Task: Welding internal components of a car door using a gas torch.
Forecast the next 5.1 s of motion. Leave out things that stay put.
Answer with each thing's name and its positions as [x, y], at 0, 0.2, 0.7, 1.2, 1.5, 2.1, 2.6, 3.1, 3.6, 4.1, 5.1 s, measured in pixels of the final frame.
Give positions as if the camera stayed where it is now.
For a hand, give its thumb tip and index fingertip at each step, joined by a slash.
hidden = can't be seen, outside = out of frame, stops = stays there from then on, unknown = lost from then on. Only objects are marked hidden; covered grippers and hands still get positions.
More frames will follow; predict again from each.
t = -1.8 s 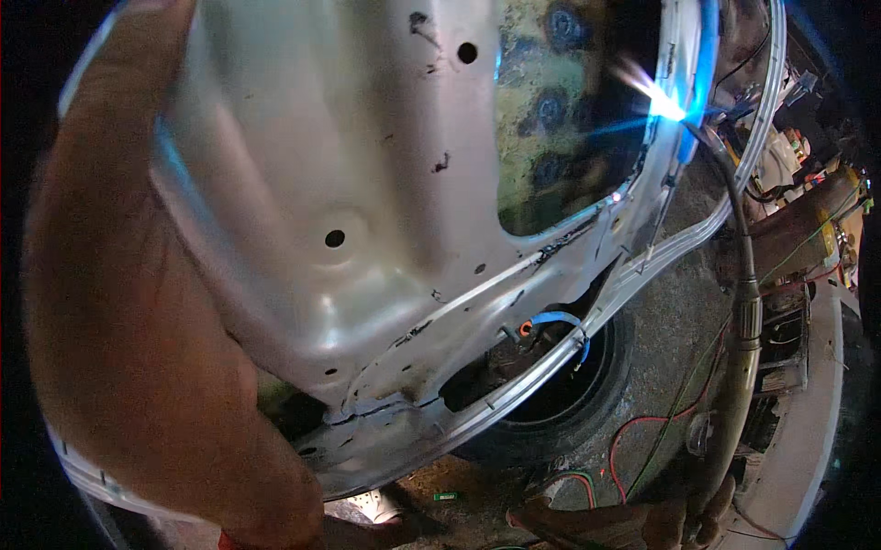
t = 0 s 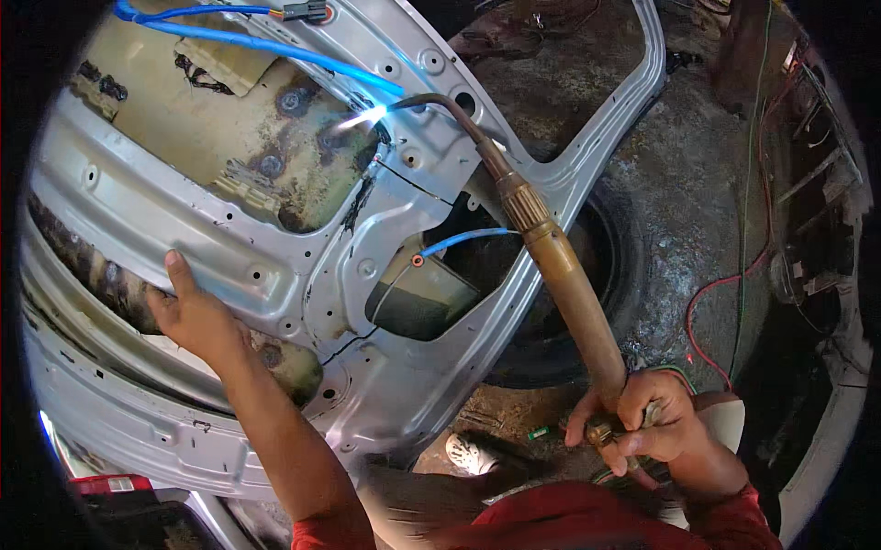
brass gas welding torch: [553, 261] [556, 263] [530, 281] [519, 284] [520, 282] [518, 283] [519, 284] [525, 275] [523, 278] stops
right hand: [625, 436]/[635, 428] [617, 430]/[633, 424] [592, 431]/[607, 420] [578, 428]/[596, 420] [579, 430]/[598, 418] [577, 431]/[595, 420] [576, 431]/[600, 422] [589, 431]/[605, 422] [582, 430]/[601, 417] stops

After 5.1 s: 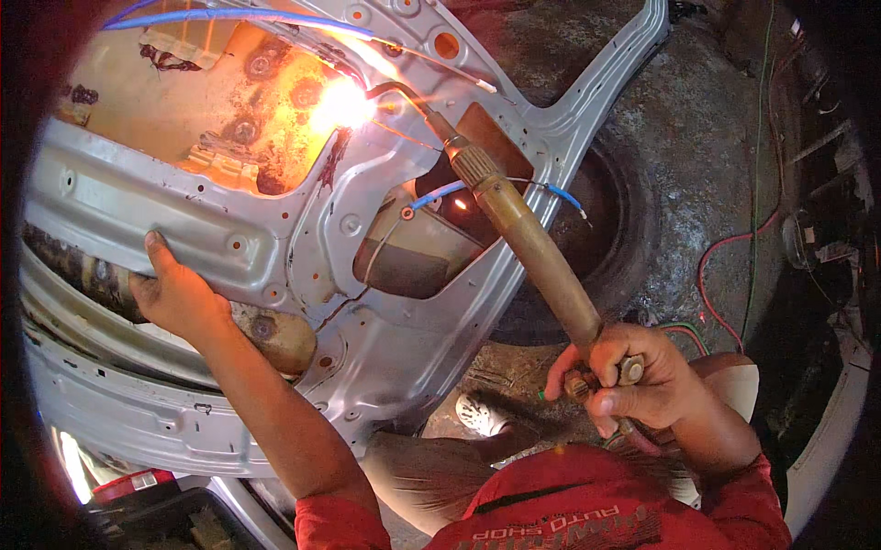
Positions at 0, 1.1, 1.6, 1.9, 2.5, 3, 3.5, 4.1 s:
brass gas welding torch: [520, 228] [525, 227] [520, 228] [518, 228] [506, 248] [503, 243] [532, 229] [518, 233]
right hand: [588, 400]/[611, 386] [592, 400]/[613, 388] [589, 402]/[607, 386] [592, 402]/[609, 386] [625, 372]/[607, 359] [606, 375]/[594, 362] [611, 403]/[623, 389] [581, 406]/[596, 391]

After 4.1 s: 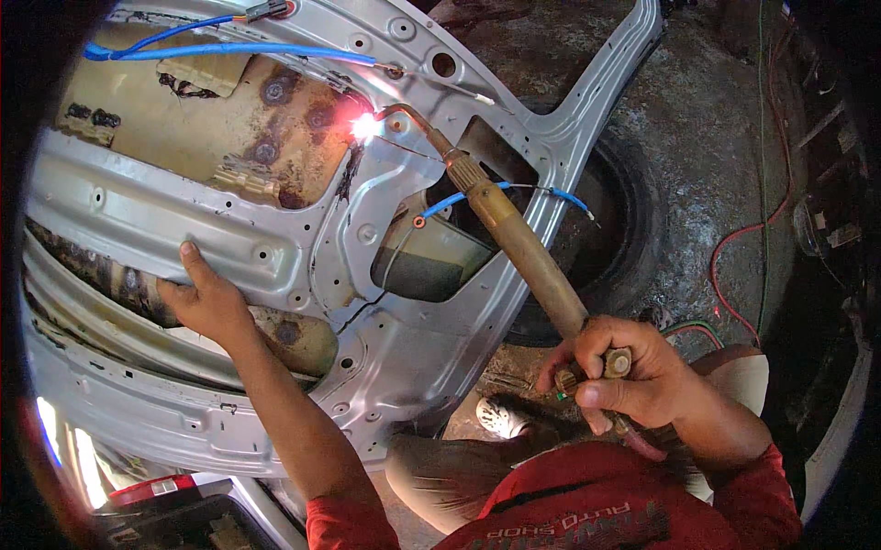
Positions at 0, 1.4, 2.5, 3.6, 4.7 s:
brass gas welding torch: [513, 234] [511, 235] [517, 235] [496, 252] [480, 253]
right hand: [580, 391]/[594, 377] [576, 394]/[603, 384] [583, 396]/[608, 386] [568, 399]/[586, 375] [578, 368]/[578, 366]

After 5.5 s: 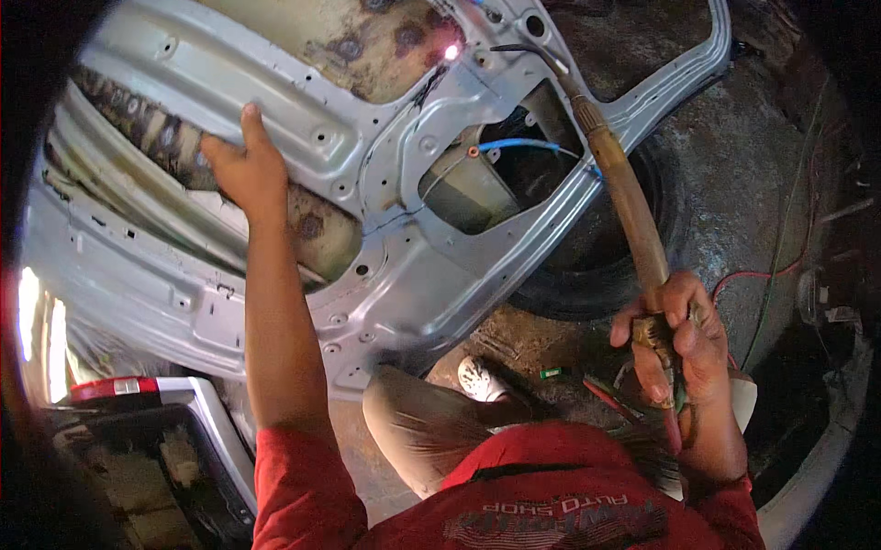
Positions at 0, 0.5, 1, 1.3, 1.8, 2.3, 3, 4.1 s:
brass gas welding torch: [624, 192] [641, 209] [668, 217] [683, 223] [691, 222] [688, 231] [679, 243] [652, 243]
left hand: [254, 104]/[230, 122] [254, 104]/[229, 127] [251, 102]/[226, 131] [248, 106]/[223, 135] [251, 104]/[224, 130] [260, 103]/[228, 124] [245, 92]/[211, 125] [251, 83]/[203, 118]
right hand: [697, 325]/[676, 315] [706, 343]/[683, 330] [714, 351]/[691, 337] [718, 359]/[699, 348] [707, 360]/[698, 353] [713, 359]/[697, 348] [699, 350]/[686, 344] [693, 366]/[681, 346]

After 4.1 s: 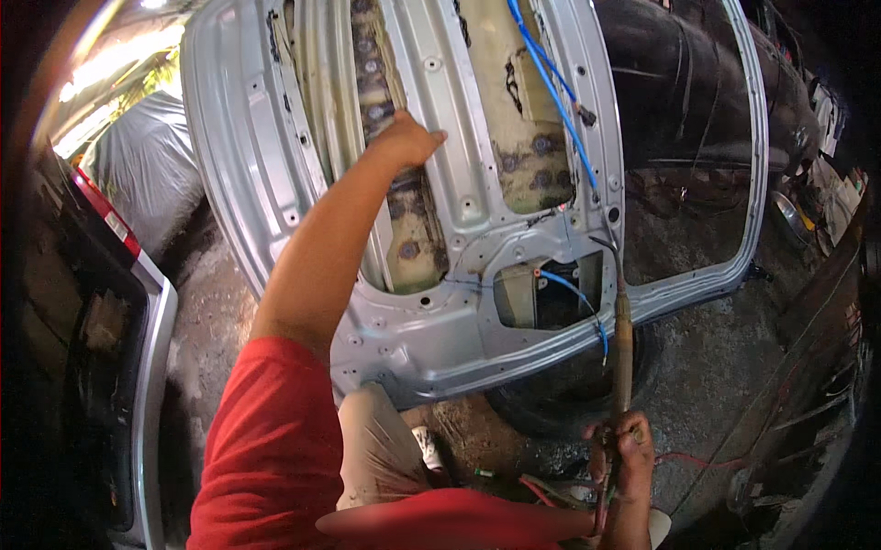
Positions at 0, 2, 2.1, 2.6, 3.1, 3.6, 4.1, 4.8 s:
brass gas welding torch: [624, 355] [579, 364] [584, 364] [589, 362] [589, 348] stops
left hand: [445, 133]/[392, 120] [496, 155]/[483, 151] [491, 145]/[486, 136] [491, 147]/[488, 134] [488, 139]/[480, 135] [493, 119]/[487, 123] [490, 130]/[484, 99] [493, 133]/[485, 102]
right hand: [628, 434]/[621, 431] [577, 453]/[573, 448] [579, 456]/[576, 451] [583, 455]/[579, 450] [584, 445]/[582, 437] [583, 449]/[579, 442] stops

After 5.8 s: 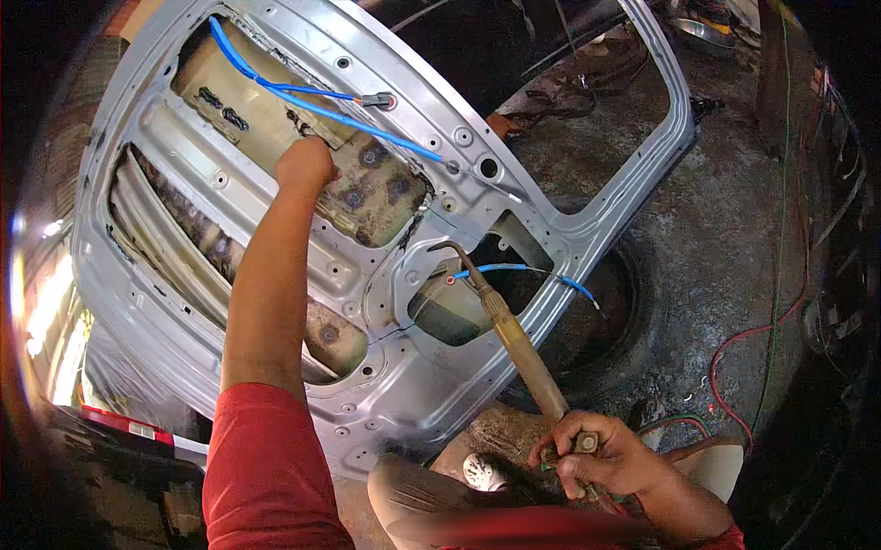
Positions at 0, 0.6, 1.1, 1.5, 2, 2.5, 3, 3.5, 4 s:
brass gas welding torch: [522, 349] [511, 345] [514, 354] [524, 351] [520, 349] [527, 349] [550, 342] [539, 343] [538, 342]
left hand: [334, 175]/[316, 157] [334, 172]/[329, 149] [332, 161]/[330, 158] [329, 172]/[328, 172] [332, 178]/[326, 175] [327, 171]/[327, 171] [327, 174]/[327, 175] [342, 195]/[339, 195] [339, 198]/[338, 199]

